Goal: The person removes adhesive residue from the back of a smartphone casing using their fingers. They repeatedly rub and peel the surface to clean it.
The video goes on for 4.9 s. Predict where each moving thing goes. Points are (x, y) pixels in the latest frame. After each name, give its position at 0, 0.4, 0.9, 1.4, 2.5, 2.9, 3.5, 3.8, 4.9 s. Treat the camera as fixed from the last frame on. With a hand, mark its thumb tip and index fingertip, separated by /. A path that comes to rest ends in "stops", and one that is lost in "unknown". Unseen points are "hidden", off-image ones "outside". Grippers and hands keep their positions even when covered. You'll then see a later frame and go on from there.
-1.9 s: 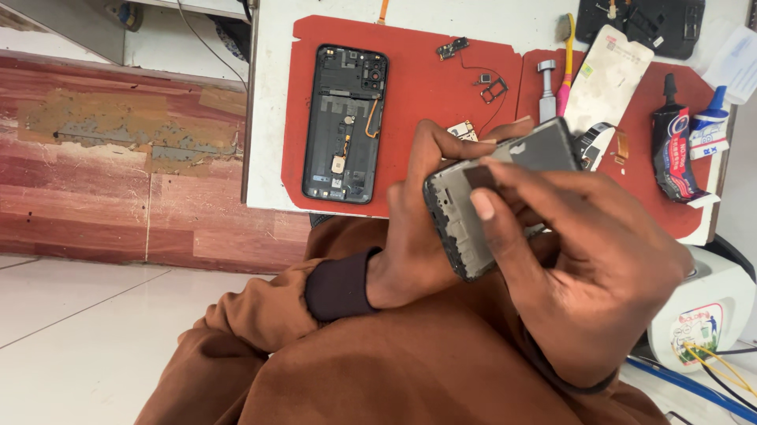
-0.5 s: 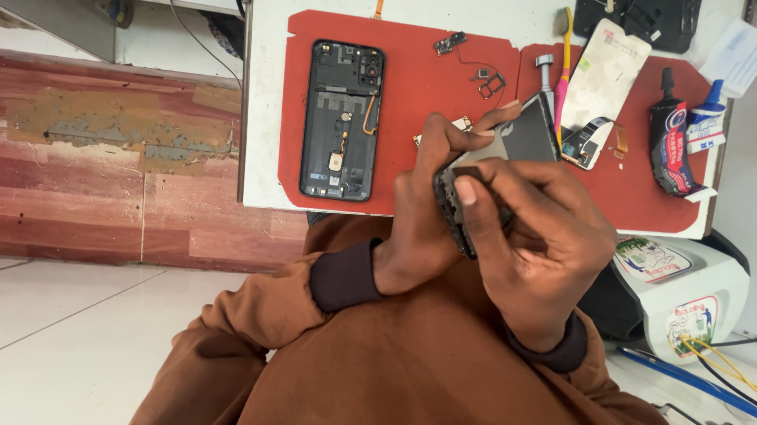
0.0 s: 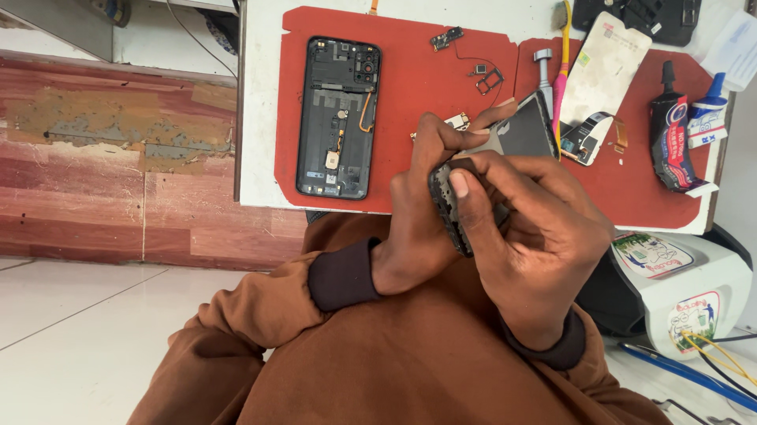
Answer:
small dark scraper blade: (461, 166) (457, 170) (462, 171) (460, 170) (457, 180) (457, 185) (458, 192) (459, 183) hidden
left hand: (502, 177)/(460, 158) (497, 178)/(465, 157) (505, 184)/(465, 159) (499, 179)/(465, 157) (488, 182)/(472, 158) (478, 198)/(474, 168) (487, 199)/(474, 164) (475, 187)/(472, 158) (486, 192)/(457, 159)
right hand: (465, 176)/(475, 160) (458, 179)/(470, 158) (466, 181)/(474, 166) (461, 180)/(471, 160) (457, 185)/(468, 169) (441, 210)/(455, 195) (454, 197)/(471, 179) (457, 189)/(472, 171) (448, 200)/(464, 183)

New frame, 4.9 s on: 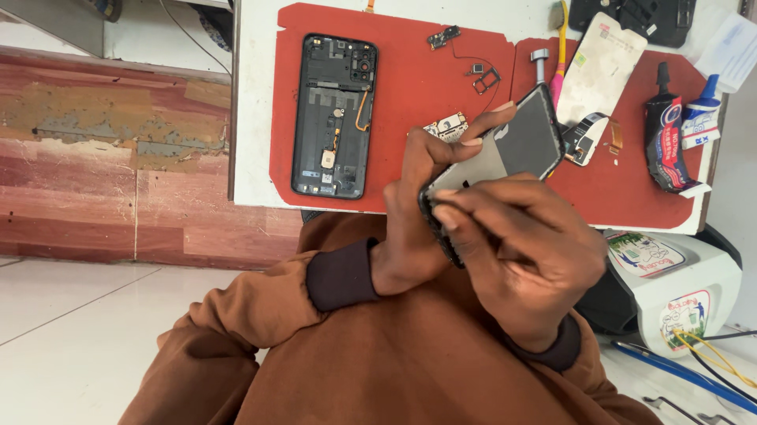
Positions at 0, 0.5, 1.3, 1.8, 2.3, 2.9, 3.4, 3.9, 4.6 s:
grey phone frame with black edges: (494, 172) (518, 216) (531, 221) (518, 225) (515, 216) (505, 216) (511, 217) (519, 211) (518, 199)
small dark scraper blade: hidden (543, 182) (517, 181) (487, 175) (485, 176) (496, 178) (496, 181) (497, 184) (617, 165)
left hand: (486, 196)/(456, 161) (542, 279)/(484, 179) (550, 289)/(494, 177) (542, 260)/(479, 179) (525, 224)/(484, 172) (515, 224)/(482, 178) (526, 254)/(483, 173) (530, 260)/(483, 180) (529, 286)/(489, 107)
right hand: (446, 204)/(463, 187) (549, 193)/(572, 176) (528, 192)/(550, 158) (506, 185)/(518, 152) (492, 187)/(507, 158) (488, 181)/(503, 174) (515, 180)/(526, 166) (500, 195)/(513, 179) (599, 174)/(610, 154)

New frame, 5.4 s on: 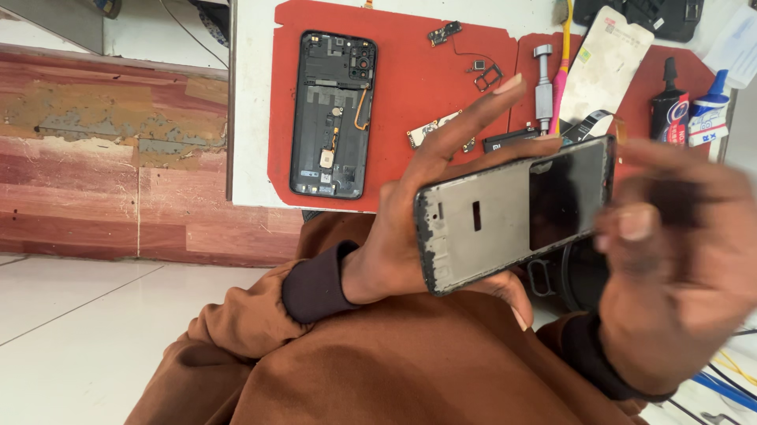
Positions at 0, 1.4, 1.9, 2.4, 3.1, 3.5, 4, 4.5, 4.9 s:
grey phone frame with black edges: (517, 213) (505, 221) (504, 219) (508, 221) (506, 221) (506, 226) (509, 228) (510, 225) (505, 223)
small dark scraper blade: (674, 203) (455, 192) (449, 197) (462, 186) (450, 191) (470, 197) (474, 191) (478, 184) (472, 175)
left hand: (518, 309)/(490, 119) (499, 248)/(492, 189) (516, 254)/(493, 176) (513, 251)/(491, 177) (511, 264)/(492, 186) (509, 283)/(503, 192) (512, 287)/(512, 193) (516, 284)/(484, 118) (511, 286)/(499, 142)
right hand: (633, 203)/(623, 174) (456, 195)/(474, 174) (449, 202)/(458, 176) (463, 191)/(480, 165) (451, 200)/(464, 175) (468, 204)/(479, 179) (475, 211)/(477, 186) (474, 191)/(492, 162) (476, 182)/(490, 154)

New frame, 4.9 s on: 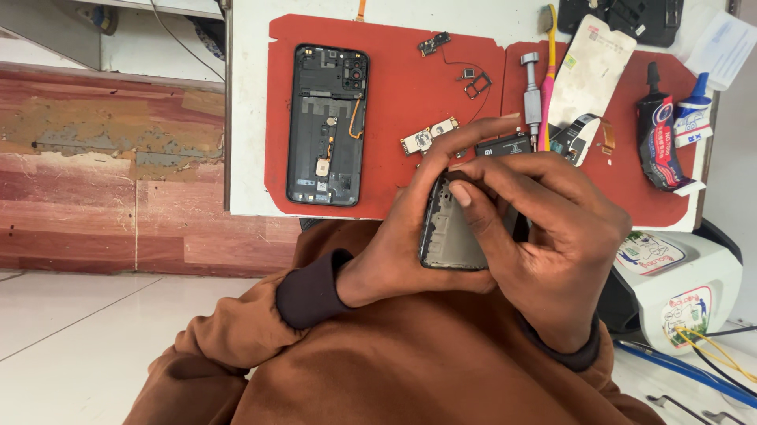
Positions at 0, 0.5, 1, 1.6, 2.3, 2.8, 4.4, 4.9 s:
grey phone frame with black edges: (491, 222) (492, 219) (493, 213) (497, 227) (495, 226) (490, 227) (450, 253) (462, 248)
small dark scraper blade: (458, 177) (443, 208) (447, 190) (449, 198) (452, 208) hidden hidden hidden
left hand: (500, 282)/(482, 146) (497, 274)/(481, 173) (494, 266)/(471, 171) (498, 278)/(474, 191) (502, 275)/(470, 188) (495, 277)/(465, 186) (464, 305)/(455, 219) (470, 312)/(455, 210)
right hand: (462, 184)/(473, 158) (446, 210)/(447, 192) (453, 196)/(458, 172) (449, 221)/(451, 201) (450, 215)/(457, 190) (443, 223)/(446, 202) (430, 255)/(440, 235) unknown

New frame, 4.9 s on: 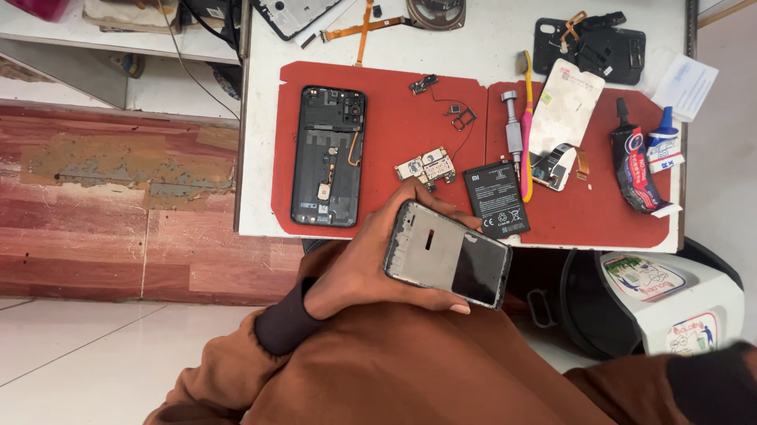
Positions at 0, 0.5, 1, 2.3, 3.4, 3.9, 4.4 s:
grey phone frame with black edges: (448, 254) (394, 226) (320, 190) (438, 211) (442, 217) stops
small dark scraper blade: hidden hidden hidden (435, 160) hidden (437, 180) (430, 183)
left hand: (457, 313)/(442, 219) (379, 226)/(367, 132) (210, 152)/(309, 102) (364, 151)/(446, 144) (393, 175)/(457, 166) (396, 174)/(455, 163) (398, 182)/(457, 156)

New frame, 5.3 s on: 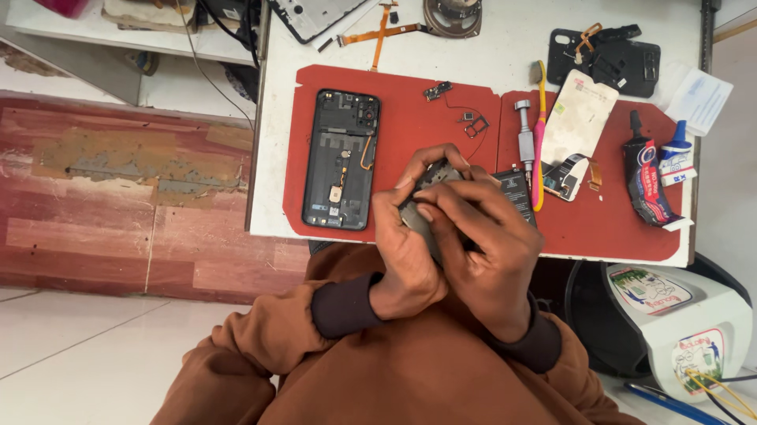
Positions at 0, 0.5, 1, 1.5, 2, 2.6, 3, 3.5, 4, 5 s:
small dark scraper blade: (423, 201) (434, 192) (427, 202) (440, 185) (434, 192) (428, 198) (430, 197) (433, 195) (432, 197) (430, 201)
left hand: (401, 182)/(452, 164) (406, 182)/(458, 166) (398, 187)/(454, 174) (404, 183)/(454, 167) (405, 183)/(461, 166) (402, 184)/(459, 169) (397, 183)/(454, 169) (408, 180)/(461, 168) (403, 178)/(457, 170) (416, 183)/(467, 172)
right hand: (433, 206)/(433, 191) (438, 198)/(446, 183) (429, 207)/(433, 189) (440, 194)/(445, 181) (439, 198)/(443, 184) (429, 207)/(435, 188) (419, 213)/(422, 197) (437, 201)/(445, 184) (423, 210)/(428, 194) (431, 207)/(437, 191)

